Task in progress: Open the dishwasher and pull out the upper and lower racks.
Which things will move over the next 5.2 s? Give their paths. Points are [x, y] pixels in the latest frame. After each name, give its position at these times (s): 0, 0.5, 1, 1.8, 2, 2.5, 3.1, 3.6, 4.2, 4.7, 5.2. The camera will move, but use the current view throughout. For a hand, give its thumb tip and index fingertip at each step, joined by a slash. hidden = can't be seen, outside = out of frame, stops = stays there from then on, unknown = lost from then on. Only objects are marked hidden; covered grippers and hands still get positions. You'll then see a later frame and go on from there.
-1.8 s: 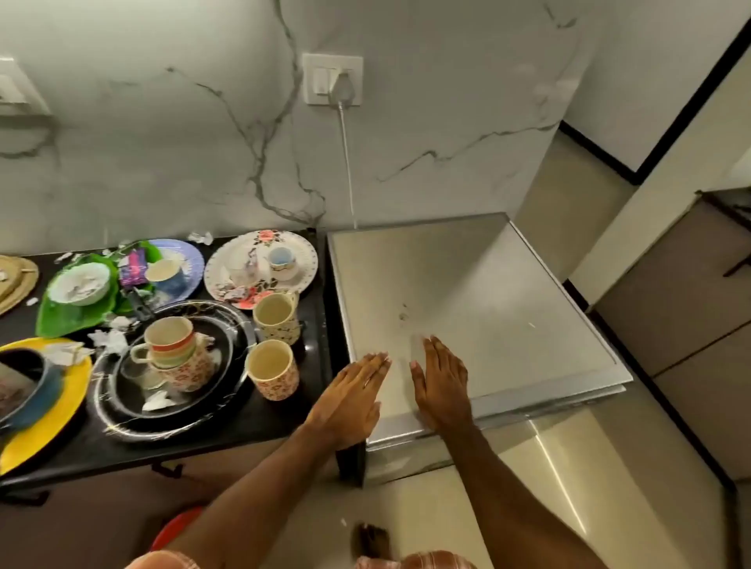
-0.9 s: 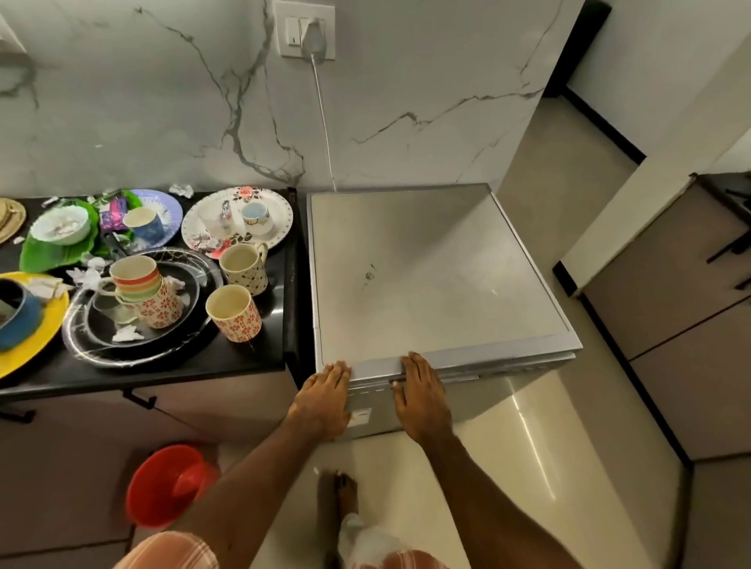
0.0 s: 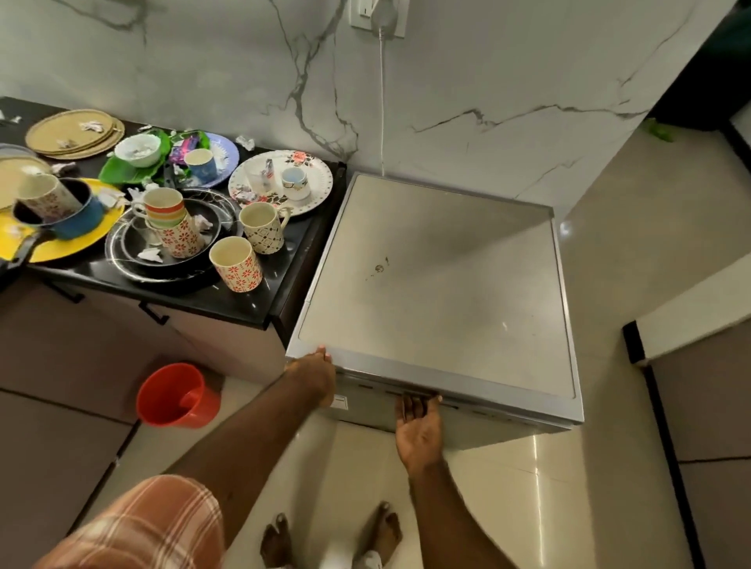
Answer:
dishwasher door: [434, 422] [416, 425] [408, 467] [388, 523] [385, 537] [383, 522] [381, 504] [377, 516] stops
upper wire dishwasher rack: hidden hidden [410, 388] [410, 388] [410, 388] [410, 388] [410, 388] [410, 388] [410, 388] [413, 377] [407, 411]
left hand: [322, 390]/[327, 345] [322, 436]/[327, 383] [290, 521]/[313, 469] outside outside outside outside outside/[329, 566] [354, 471]/[362, 433] [370, 414]/[375, 373] [347, 492]/[360, 446]
right hand: [431, 392]/[422, 394] [429, 437]/[409, 441] [409, 536]/[422, 506] outside outside outside outside outside [403, 477]/[423, 443] [449, 423]/[455, 391] [447, 506]/[449, 465]

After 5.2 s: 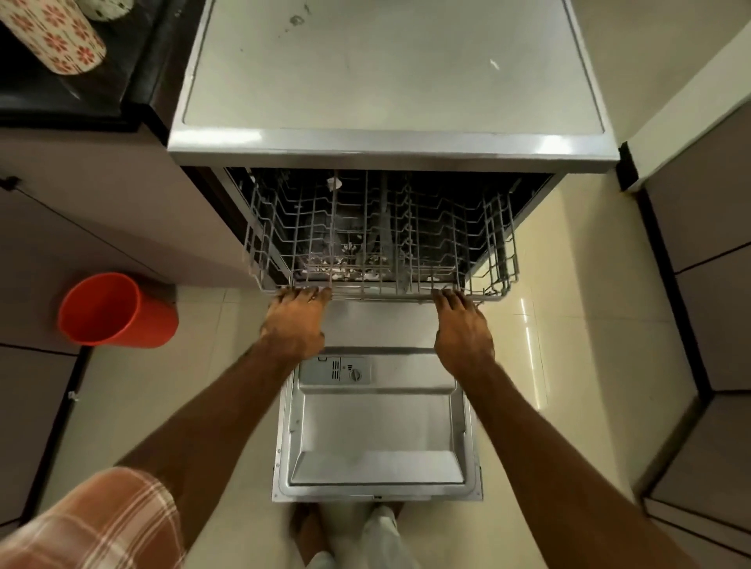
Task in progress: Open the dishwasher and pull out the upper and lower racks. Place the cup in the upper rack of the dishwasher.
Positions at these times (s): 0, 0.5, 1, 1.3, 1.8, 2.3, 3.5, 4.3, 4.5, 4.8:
upper wire dishwasher rack: [381, 241] [383, 284] [385, 323] [378, 322] stops
red flower-patterned mug: [56, 33] [56, 33] [56, 33] [56, 33] [56, 33] [56, 33] [56, 33] [58, 15] outside [63, 41]
left hand: [321, 338]/[327, 285] [309, 433]/[328, 380] [295, 533]/[317, 457] [327, 515]/[317, 425] [199, 513]/[123, 408] outside outside outside outside outside
right hand: [446, 327]/[442, 283] [459, 426]/[448, 379] [460, 524]/[450, 459] [430, 478]/[459, 414] [314, 457]/[351, 356] outside outside outside outside outside/[59, 34]

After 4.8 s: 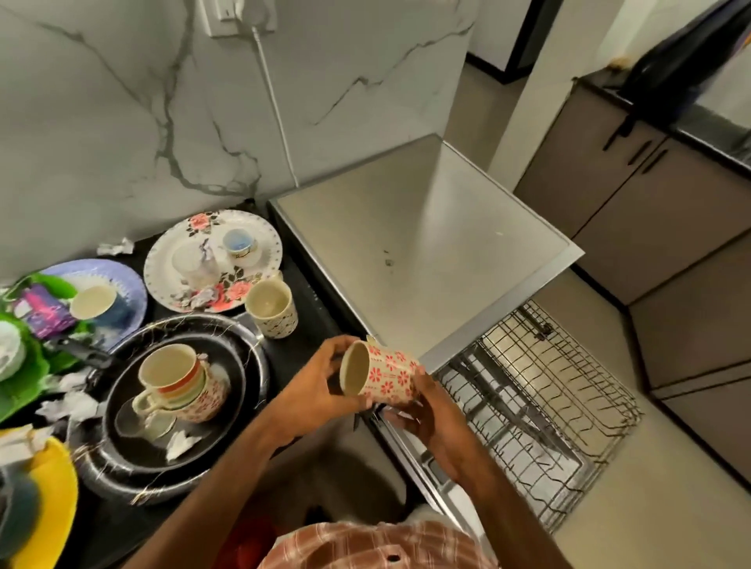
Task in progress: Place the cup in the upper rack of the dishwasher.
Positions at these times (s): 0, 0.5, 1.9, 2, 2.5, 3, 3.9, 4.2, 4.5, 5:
red flower-patterned mug: [380, 373] [476, 388] [432, 399] stops
cream mug with black dotted lattice: [271, 307] [271, 307] [271, 307] [271, 307] [271, 307] [274, 304] [493, 374] [487, 419] [469, 431] [453, 425]
left hand: [368, 406]/[359, 346] [425, 386]/[416, 341] [408, 423]/[380, 382] [409, 416]/[383, 377] [340, 340]/[290, 300] [302, 311]/[260, 292] [486, 370]/[464, 339] [462, 383]/[453, 366] [441, 405]/[434, 391] [434, 416]/[425, 401]
right hand: [417, 374]/[400, 373] [502, 396]/[500, 384] [435, 402]/[438, 381] [440, 397]/[444, 379] [448, 376]/[439, 382] [415, 381]/[403, 385] [524, 391]/[519, 376] [501, 421]/[517, 417] [466, 424]/[487, 431] [443, 422]/[472, 416]

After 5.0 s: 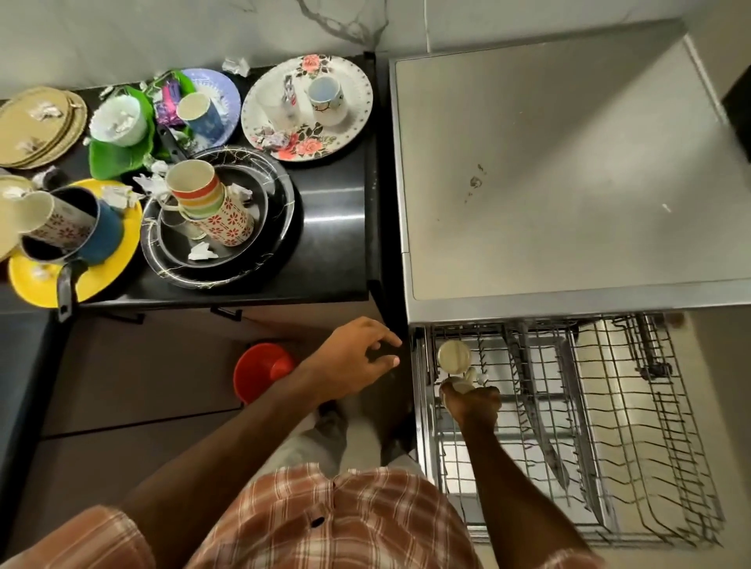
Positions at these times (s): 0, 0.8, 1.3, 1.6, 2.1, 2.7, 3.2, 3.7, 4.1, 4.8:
rainbow-striped cup: [195, 188] [195, 188] [193, 182] [175, 164] [404, 251] [561, 384] [579, 380] [539, 348] [537, 350] [540, 356]
left hand: [397, 358]/[402, 339] [326, 284]/[324, 254] [214, 200]/[164, 159] [201, 184]/[167, 136] [409, 275]/[406, 219] [575, 360]/[554, 371] [540, 377]/[535, 355] [475, 361]/[486, 336] [466, 365]/[479, 339] [382, 295]/[396, 268]
right hand: [444, 379]/[482, 394] [399, 311]/[401, 328] [309, 271]/[314, 288] [318, 267]/[322, 286] [450, 322]/[449, 315] [561, 414]/[585, 406] [576, 382]/[598, 385] [529, 351]/[554, 341] [528, 354]/[555, 337] [431, 304]/[435, 283]

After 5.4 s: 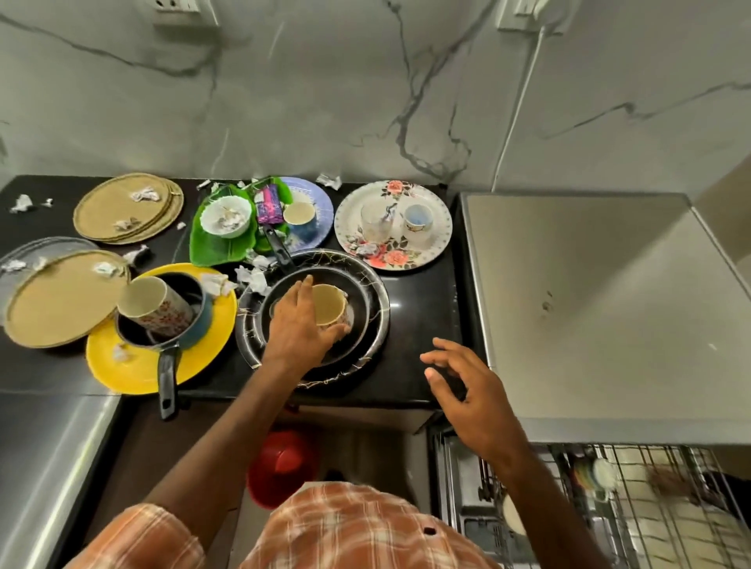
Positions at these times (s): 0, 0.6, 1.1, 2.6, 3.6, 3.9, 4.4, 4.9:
red flower-patterned mug: [329, 309] [413, 315] [601, 467] [535, 559] [531, 548] stops
small clear glass: [287, 316] [287, 316] [287, 316] [287, 316] [287, 316] [287, 311] [380, 326] [534, 410]
left hand: [346, 328]/[307, 278] [405, 306]/[391, 260] [586, 440]/[586, 415] [539, 500]/[527, 480] [316, 353]/[292, 321] [301, 327]/[274, 291] [369, 313]/[378, 319] [537, 394]/[539, 400]
right hand: [430, 372]/[422, 356] [462, 378]/[476, 344] [623, 510]/[659, 486] [531, 558]/[560, 566] [394, 378]/[391, 383] [370, 367]/[368, 371] [404, 384]/[411, 366] [537, 439]/[568, 419]

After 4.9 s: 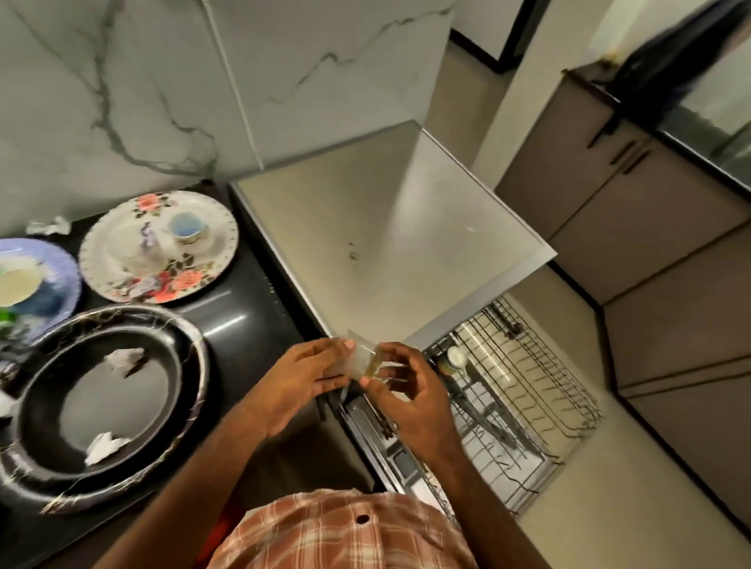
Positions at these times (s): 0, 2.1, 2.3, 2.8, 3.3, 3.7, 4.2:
small clear glass: [360, 358] [431, 372] hidden hidden hidden hidden hidden
left hand: [351, 346]/[360, 346] [382, 363]/[376, 332] [377, 367]/[375, 331] [245, 407]/[220, 365] outside outside outside
right hand: [367, 382]/[384, 349] [431, 368]/[429, 363] [432, 357]/[431, 355] [286, 378]/[278, 376] [98, 443]/[86, 448] [72, 443]/[57, 444] [93, 443]/[81, 442]

